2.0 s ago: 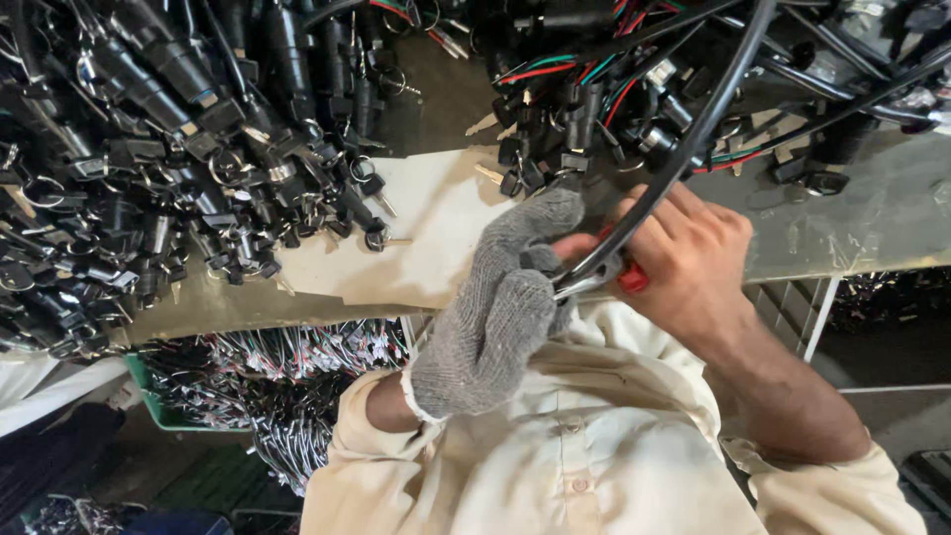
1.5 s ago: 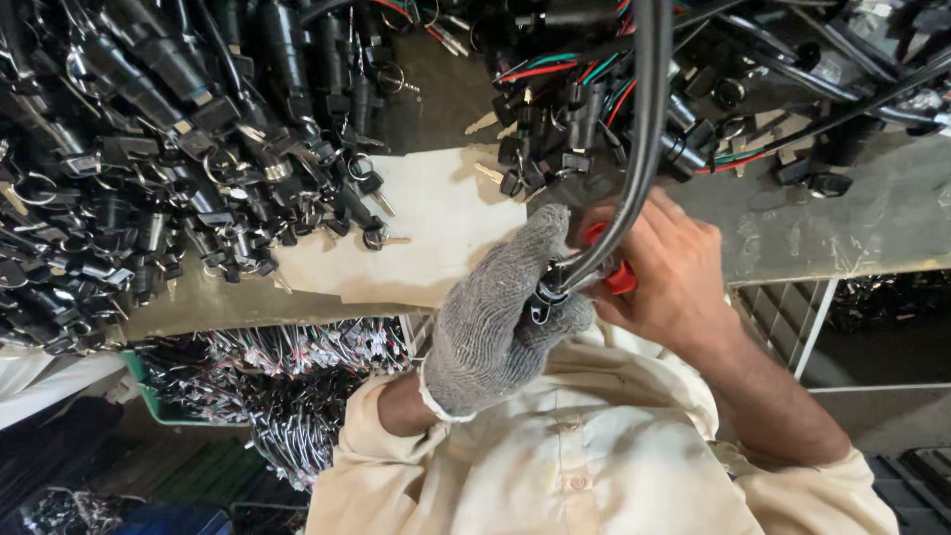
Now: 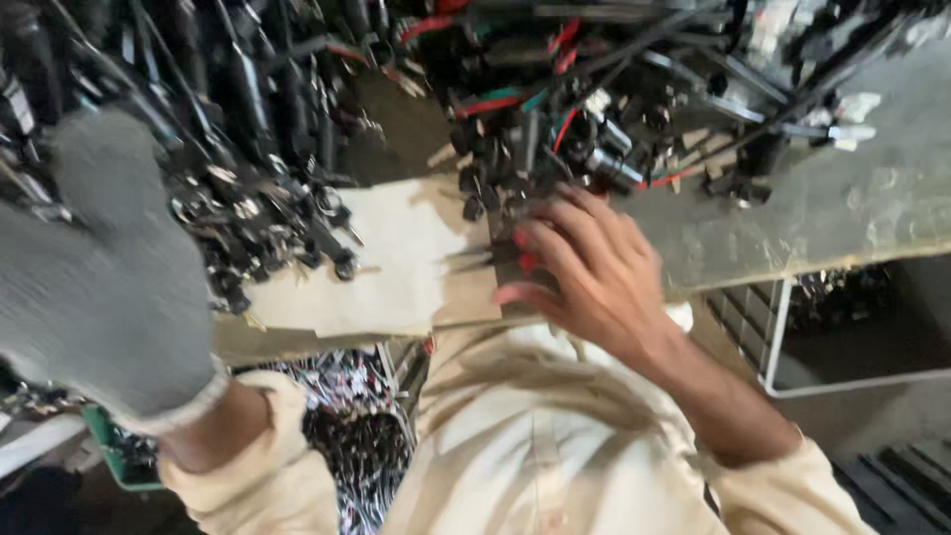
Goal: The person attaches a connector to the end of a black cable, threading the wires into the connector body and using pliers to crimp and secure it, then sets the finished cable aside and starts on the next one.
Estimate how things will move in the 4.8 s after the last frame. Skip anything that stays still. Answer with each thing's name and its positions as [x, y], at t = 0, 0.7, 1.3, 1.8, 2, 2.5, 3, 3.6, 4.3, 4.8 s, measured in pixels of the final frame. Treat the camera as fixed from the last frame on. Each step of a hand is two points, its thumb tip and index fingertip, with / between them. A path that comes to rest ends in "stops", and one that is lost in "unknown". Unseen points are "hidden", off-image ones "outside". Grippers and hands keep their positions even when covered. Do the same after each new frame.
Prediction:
black cable with ignition switch: hidden [644, 221] [510, 322] [632, 387] [761, 447] [531, 193] [446, 224] [538, 175] [478, 218] [558, 180]
left hand: [196, 171]/[65, 109] [607, 336]/[600, 295] [436, 267]/[502, 257] [669, 437]/[668, 384] [698, 451]/[711, 433] [543, 301]/[560, 271] [567, 294]/[542, 258] [565, 300]/[545, 227] [570, 342]/[591, 288] [572, 296]/[576, 247]
right hand: [511, 289]/[540, 222] [688, 246]/[649, 211] [531, 372]/[537, 354] [565, 421]/[643, 331] [615, 440]/[705, 348] [572, 298]/[551, 249] [583, 284]/[582, 238] [606, 272]/[571, 243] [580, 322]/[534, 296] [588, 298]/[597, 241]

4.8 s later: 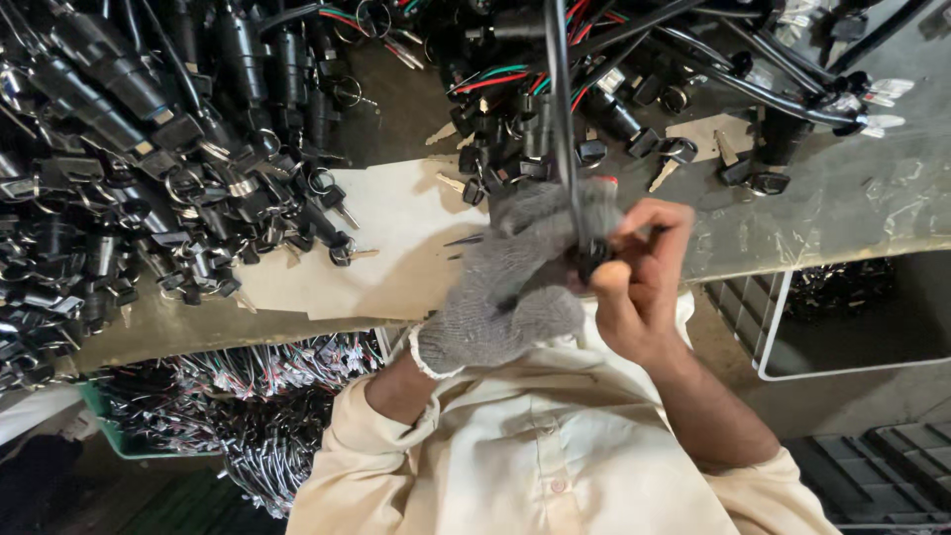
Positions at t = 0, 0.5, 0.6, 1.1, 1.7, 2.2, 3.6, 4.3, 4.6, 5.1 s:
red and yellow pliers: [602, 181] [543, 234] [601, 217] [609, 259] [591, 263] [601, 267] [605, 215] stops
black cable with ignition switch: [568, 163] [527, 168] [572, 201] [666, 231] [645, 190] [642, 179] hidden hidden hidden hidden
black cable with ignition switch: hidden hidden hidden hidden hidden hidden hidden [650, 162] [587, 294] [543, 293]
left hand: [579, 286]/[585, 235] [489, 264]/[490, 220] [497, 279]/[508, 241] [537, 310]/[548, 237] [543, 303]/[524, 215] [530, 293]/[530, 230] [159, 115]/outside [590, 320]/[593, 267] [526, 242]/[559, 210] [499, 325]/[504, 294]
right hand: [594, 287]/[604, 227] [542, 263]/[574, 215] [591, 254]/[615, 212] [564, 253]/[602, 223] [577, 273]/[580, 233] [583, 270]/[604, 239] [620, 28]/outside [757, 192]/[761, 101] [583, 383]/[588, 346] [520, 318]/[530, 299]

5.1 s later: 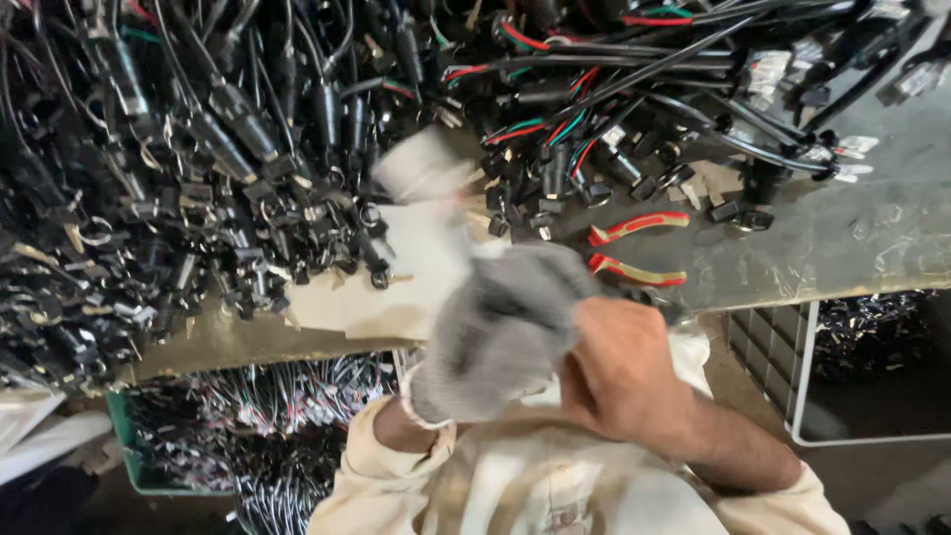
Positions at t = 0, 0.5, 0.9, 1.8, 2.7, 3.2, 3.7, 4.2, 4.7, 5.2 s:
red and yellow pliers: [612, 250] [612, 250] [612, 250] [612, 250] [612, 250] [612, 250] [612, 250] [661, 257] [617, 294] [609, 291]
black cable with ignition switch: [557, 312] [751, 437] [589, 310] [457, 305] [533, 207] [545, 225] [585, 206] [630, 236] [658, 293] [643, 234]
left hand: [517, 333]/[522, 308] [681, 463]/[700, 447] [572, 326]/[600, 327] [582, 319]/[561, 286] [586, 307]/[573, 257] [590, 333]/[612, 287] [588, 311]/[597, 262] [545, 300]/[553, 266] [577, 345]/[581, 280] [573, 328]/[555, 248]
right hand: [537, 339]/[546, 319] outside/[872, 348] [819, 156]/outside [591, 304]/[596, 261] [605, 298]/[593, 266] [588, 323]/[547, 302] [603, 305]/[620, 257] [635, 287]/[671, 246] [564, 285]/[621, 270] [581, 290]/[601, 262]

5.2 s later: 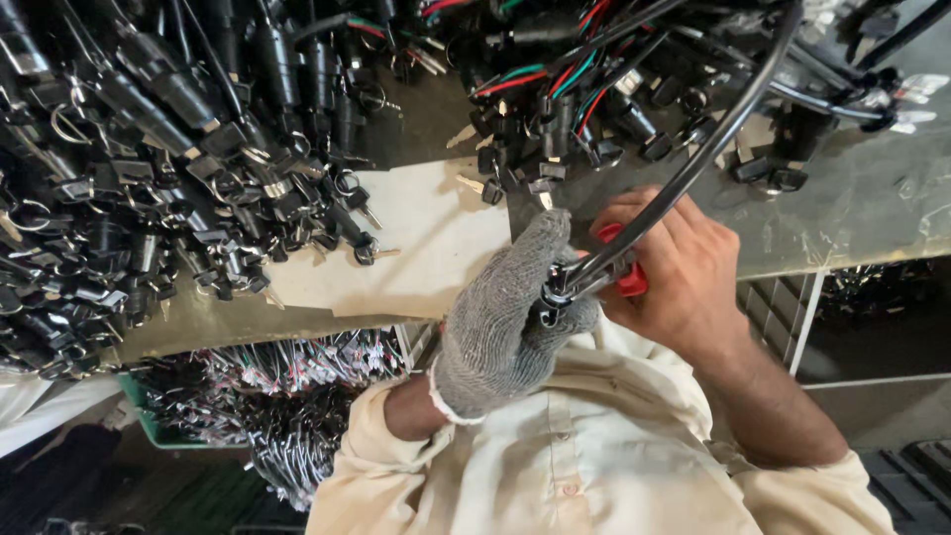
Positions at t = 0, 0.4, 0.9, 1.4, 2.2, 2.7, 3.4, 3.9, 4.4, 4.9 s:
red and yellow pliers: [620, 265] [628, 282] [620, 284] [617, 287] [614, 214] [626, 207] stops
black cable with ignition switch: [661, 201] [678, 203] [679, 195] [664, 299] [151, 213] hidden hidden hidden hidden hidden
black cable with ignition switch: hidden hidden hidden hidden hidden [630, 206] [530, 357] [681, 395] [562, 273] [452, 233]
left hand: [578, 304]/[559, 219] [563, 303]/[581, 250] [549, 304]/[559, 248] [588, 363]/[589, 264] [195, 178]/outside [549, 267]/[530, 173] [470, 237]/[506, 201] [650, 438]/[635, 395] [603, 271]/[609, 266] [578, 246]/[538, 211]
right hand: [586, 259]/[610, 229] [604, 279]/[633, 244] [603, 285]/[621, 242] [558, 278]/[606, 256] [578, 235]/[620, 172] [739, 97]/[707, 100] [531, 374]/[527, 317] [708, 440]/[673, 405] [910, 318]/outside [585, 258]/[618, 213]

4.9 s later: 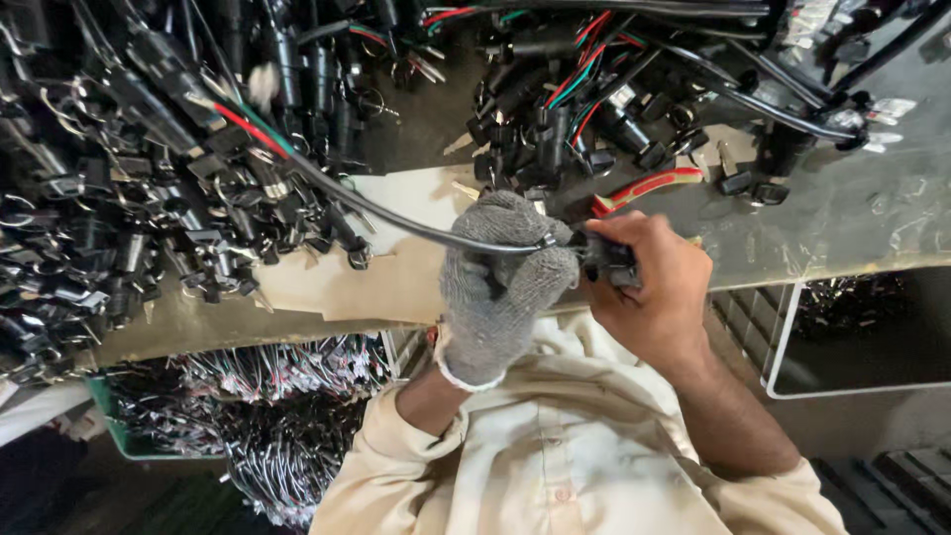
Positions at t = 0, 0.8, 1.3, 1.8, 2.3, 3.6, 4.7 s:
red and yellow pliers: [615, 205] [615, 205] [615, 205] [615, 205] [615, 205] [631, 269] [608, 285]
black cable with ignition switch: [446, 238] [444, 248] [469, 211] [497, 216] [604, 160] [681, 249] [679, 206]
left hand: [569, 252]/[531, 218] [584, 292]/[569, 261] [586, 275]/[587, 242] [595, 325]/[618, 276] [596, 290]/[593, 211] [589, 364]/[589, 255] [581, 321]/[573, 228]
right hand: [575, 265]/[607, 222] [592, 273]/[593, 232] [606, 272]/[588, 239] [592, 318]/[541, 284] [628, 252]/[628, 218] [592, 263]/[622, 225] [570, 271]/[607, 253]

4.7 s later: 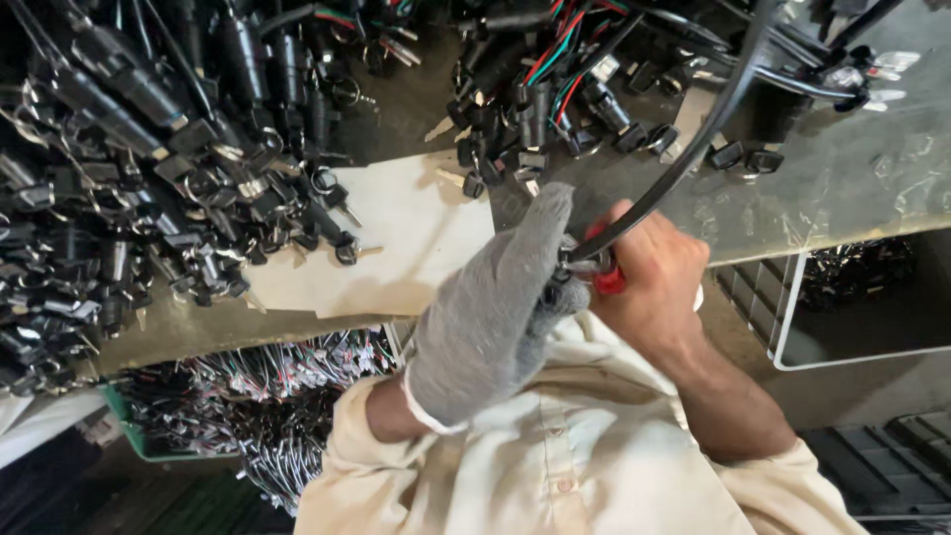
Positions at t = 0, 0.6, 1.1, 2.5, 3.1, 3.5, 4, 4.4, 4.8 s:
red and yellow pliers: [602, 265] [589, 250] [602, 200] stops
black cable with ignition switch: [669, 178] [642, 185] hidden hidden hidden hidden hidden hidden hidden
black cable with ignition switch: hidden hidden hidden [504, 293] [727, 432] [660, 229] [434, 254] [436, 239] [535, 159]
left hand: [574, 303]/[559, 208] [543, 288]/[547, 228] [157, 140]/outside [380, 344]/[401, 260] [685, 442]/[686, 381] [576, 302]/[600, 323] [552, 269]/[554, 222] [569, 277]/[533, 216] [564, 251]/[554, 213]
right hand: [563, 252]/[599, 232] [571, 253]/[586, 218] [615, 73]/[626, 28] [525, 315]/[546, 300] unknown

